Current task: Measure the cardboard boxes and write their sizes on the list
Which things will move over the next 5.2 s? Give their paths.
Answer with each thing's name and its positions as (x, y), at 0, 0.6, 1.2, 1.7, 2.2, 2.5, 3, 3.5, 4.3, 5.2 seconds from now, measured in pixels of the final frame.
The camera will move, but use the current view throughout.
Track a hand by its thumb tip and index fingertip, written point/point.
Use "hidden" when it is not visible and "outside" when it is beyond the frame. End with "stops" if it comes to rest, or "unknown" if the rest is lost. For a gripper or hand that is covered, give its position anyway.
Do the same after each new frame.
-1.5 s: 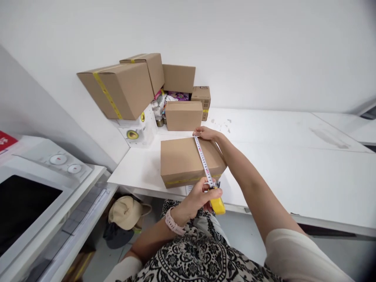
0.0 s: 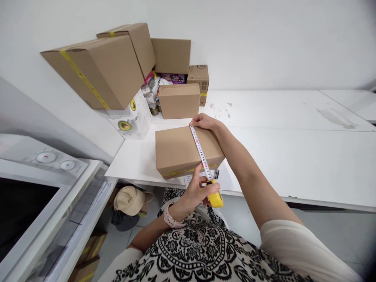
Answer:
cardboard box with yellow tape: (188, 151) (188, 151) (185, 146) (185, 150) (185, 152) (185, 152) (185, 152) (185, 152) (185, 152) (190, 107)
yellow tape measure: (215, 197) (194, 185) (141, 164) (160, 197) (197, 191) (200, 196) (197, 192) (199, 192) (178, 194) (169, 138)
left hand: (220, 185)/(207, 163) (197, 183)/(199, 172) (133, 162)/(141, 148) (158, 183)/(170, 172) (198, 176)/(203, 179) (205, 181)/(208, 176) (202, 176)/(203, 169) (201, 175)/(203, 168) (183, 201)/(180, 179) (174, 136)/(169, 126)
right hand: (190, 127)/(194, 127) (204, 106)/(204, 110) (224, 147)/(221, 135) (217, 138)/(215, 132) (203, 125)/(201, 130) (199, 128)/(202, 131) (199, 128)/(202, 131) (198, 128)/(202, 131) (226, 172)/(223, 164) (208, 126)/(210, 115)

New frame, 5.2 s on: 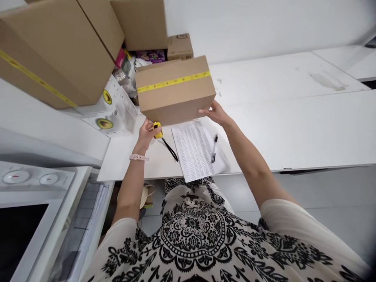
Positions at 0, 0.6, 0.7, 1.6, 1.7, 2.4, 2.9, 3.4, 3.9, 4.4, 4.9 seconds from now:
cardboard box with yellow tape: (175, 90) (181, 101) stops
yellow tape measure: (157, 130) (164, 128) (168, 131) stops
black and clear pen: (214, 149) (214, 149) (215, 151) (228, 150) (234, 154) stops
left hand: (163, 128)/(156, 116) (170, 131)/(156, 114) (170, 130)/(154, 114) (212, 174)/(209, 150) (212, 174)/(210, 150) (209, 174)/(213, 161) stops
right hand: (198, 110)/(198, 97) (212, 132)/(216, 134) (212, 143)/(215, 142) (221, 145)/(215, 145) (216, 150)/(217, 151) (215, 154)/(223, 158) (214, 154)/(222, 159) (215, 154)/(223, 158) (215, 154)/(223, 158) (216, 154)/(223, 158) (216, 153)/(221, 154)

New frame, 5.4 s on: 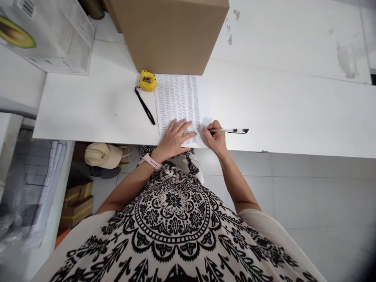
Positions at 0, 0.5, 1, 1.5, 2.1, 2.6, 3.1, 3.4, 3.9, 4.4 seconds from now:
black and clear pen: (226, 131) (225, 130) (224, 132) (224, 132) (223, 131) (223, 131) (224, 130) (229, 135) (197, 141) (197, 141)
left hand: (189, 147)/(196, 134) (190, 146)/(196, 134) (189, 146)/(197, 134) (189, 147)/(197, 134) (189, 147)/(196, 134) (189, 146)/(197, 134) (189, 147)/(196, 134) (189, 147)/(196, 134) (154, 97)/(152, 91) (152, 85)/(142, 68)
right hand: (203, 128)/(209, 132) (202, 127)/(209, 132) (202, 127)/(209, 131) (202, 127)/(209, 132) (203, 127)/(209, 131) (203, 127)/(210, 131) (203, 127)/(210, 131) (208, 124)/(211, 127) (212, 124)/(213, 109) (210, 121)/(211, 112)

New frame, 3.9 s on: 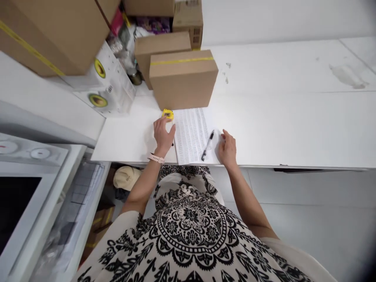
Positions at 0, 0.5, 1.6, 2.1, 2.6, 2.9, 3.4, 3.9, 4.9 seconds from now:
cardboard box with yellow tape: (183, 79) (183, 79) (183, 79) (182, 82) (193, 114) (194, 116) stops
yellow tape measure: (168, 114) (166, 114) (157, 112) (154, 100) (148, 108) (149, 108) (150, 109) (136, 118) (141, 114)
left hand: (174, 126)/(172, 122) (172, 118)/(166, 109) (164, 120)/(161, 107) (161, 106)/(158, 99) (152, 105)/(154, 103) (155, 101)/(162, 102) (157, 100)/(163, 104) (144, 110)/(150, 114) (149, 105)/(154, 112)
right hand: (223, 143)/(221, 130) (220, 140)/(220, 133) (222, 99)/(222, 101) (212, 87)/(212, 92) (227, 92)/(230, 98) (226, 92)/(226, 88) (228, 92)/(230, 95) (224, 95)/(227, 94) (222, 96)/(225, 94)

